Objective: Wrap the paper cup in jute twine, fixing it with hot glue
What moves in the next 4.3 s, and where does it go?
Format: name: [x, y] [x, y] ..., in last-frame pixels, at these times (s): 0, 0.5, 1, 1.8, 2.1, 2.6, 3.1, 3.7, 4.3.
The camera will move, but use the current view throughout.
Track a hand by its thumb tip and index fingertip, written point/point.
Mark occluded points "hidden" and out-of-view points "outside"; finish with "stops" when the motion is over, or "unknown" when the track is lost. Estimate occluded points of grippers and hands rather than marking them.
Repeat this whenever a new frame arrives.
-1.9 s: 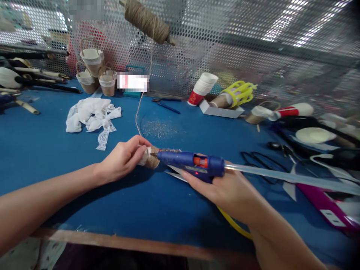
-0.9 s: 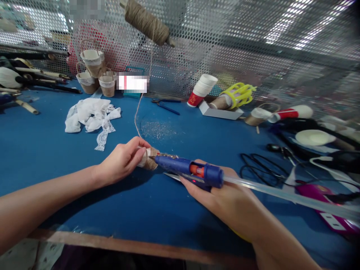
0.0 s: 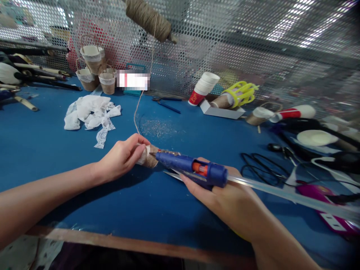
right hand: [191, 175]/[180, 176] [187, 174]/[183, 182] [186, 175]/[186, 185] [184, 178]/[189, 186] [190, 176]/[187, 184] [196, 168]/[186, 177] [196, 171]/[185, 177] [195, 170]/[187, 175] [192, 168]/[188, 175]

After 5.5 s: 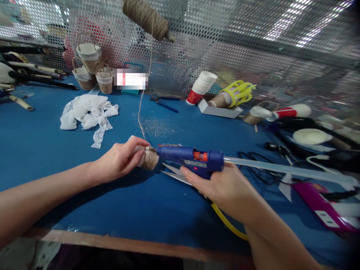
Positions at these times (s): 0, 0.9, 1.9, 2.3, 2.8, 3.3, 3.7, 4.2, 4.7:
blue hot glue gun: [195, 160] [195, 160] [191, 156] [193, 159] [195, 161] [192, 165] [191, 166] [189, 167] [192, 160]
left hand: [140, 152]/[147, 146] [141, 153]/[148, 145] [140, 153]/[149, 144] [140, 153]/[148, 143] [141, 153]/[149, 142] [141, 150]/[147, 141] stops
right hand: [184, 166]/[194, 183] [182, 170]/[198, 185] [181, 164]/[196, 179] [183, 166]/[189, 176] [184, 169]/[199, 184] [183, 172]/[184, 178] [183, 173]/[187, 183] [182, 175]/[184, 184] [182, 168]/[192, 179]

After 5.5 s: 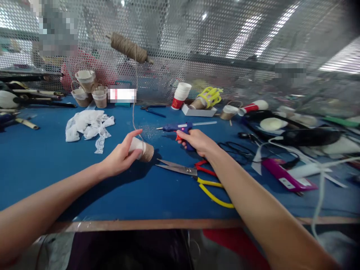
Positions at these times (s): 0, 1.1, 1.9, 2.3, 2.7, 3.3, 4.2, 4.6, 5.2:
paper cup partly wrapped in twine: [142, 150] [150, 162] [147, 162] [148, 163] [149, 162] [148, 164] [144, 149] stops
jute twine strand: [133, 117] [140, 122] [155, 120] [155, 121] [153, 122] [150, 121] [137, 120] stops
left hand: [139, 149]/[140, 131] [149, 164]/[152, 138] [146, 154]/[148, 136] [147, 157]/[150, 137] [147, 159]/[150, 138] [147, 160]/[152, 141] [141, 153]/[145, 134] [144, 148]/[144, 134] [145, 151]/[145, 136]
right hand: [176, 132]/[179, 140] [147, 147]/[146, 149] [153, 140]/[159, 148] [151, 143]/[159, 151] [150, 145]/[157, 153] [148, 148]/[155, 155] [151, 144]/[148, 141] [144, 155]/[147, 139] [142, 158]/[147, 140]

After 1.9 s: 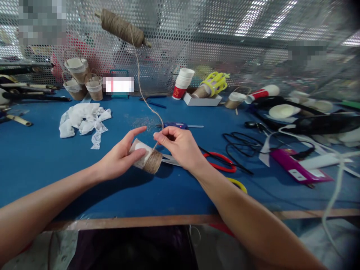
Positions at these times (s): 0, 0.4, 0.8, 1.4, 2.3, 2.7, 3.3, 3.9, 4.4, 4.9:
paper cup partly wrapped in twine: [146, 157] [147, 158] [147, 158] [147, 159] [142, 143] [140, 142] [140, 142] [144, 150] [145, 151] [140, 144]
jute twine strand: [154, 111] [153, 112] [150, 114] [148, 112] [133, 112] [132, 109] [132, 109] [137, 109] [123, 101] [123, 101]
left hand: [145, 149]/[146, 129] [146, 151]/[149, 130] [145, 154]/[149, 131] [145, 155]/[150, 135] [139, 148]/[143, 127] [141, 142]/[142, 127] [143, 146]/[143, 129] [146, 156]/[148, 134] [145, 159]/[152, 141] [141, 147]/[144, 132]
right hand: [152, 134]/[158, 141] [149, 136]/[158, 144] [148, 139]/[156, 147] [146, 142]/[154, 150] [149, 138]/[146, 134] [142, 150]/[146, 132] [141, 152]/[145, 133] [147, 142]/[146, 138] [161, 125]/[159, 128] [175, 127]/[177, 125]

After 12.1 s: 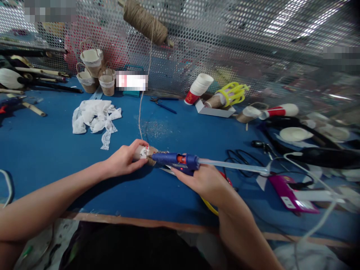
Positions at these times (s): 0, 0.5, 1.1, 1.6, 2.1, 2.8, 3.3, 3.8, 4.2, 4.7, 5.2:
blue hot glue gun: [178, 161] [179, 155] [177, 152] [177, 152] [179, 157] [178, 154] [178, 154] [178, 160] [196, 132] [180, 129] [181, 136]
jute twine strand: [139, 116] [139, 116] [139, 116] [139, 116] [139, 116] [139, 116] [139, 116] [139, 116] [139, 116] [139, 116] [142, 109]
left hand: [146, 160]/[147, 147] [146, 160]/[147, 147] [146, 160]/[147, 146] [146, 160]/[147, 146] [146, 161]/[148, 147] [146, 161]/[148, 146] [146, 161]/[148, 146] [145, 160]/[147, 145] [146, 159]/[145, 136] [146, 157]/[144, 135] [146, 156]/[140, 131]
right hand: [174, 167]/[173, 167] [175, 161]/[177, 165] [173, 158]/[177, 164] [173, 159]/[177, 164] [174, 163]/[179, 169] [174, 161]/[176, 163] [173, 160]/[175, 164] [174, 166]/[172, 166] [184, 138]/[185, 142] [174, 133]/[179, 141] [144, 136]/[145, 139]

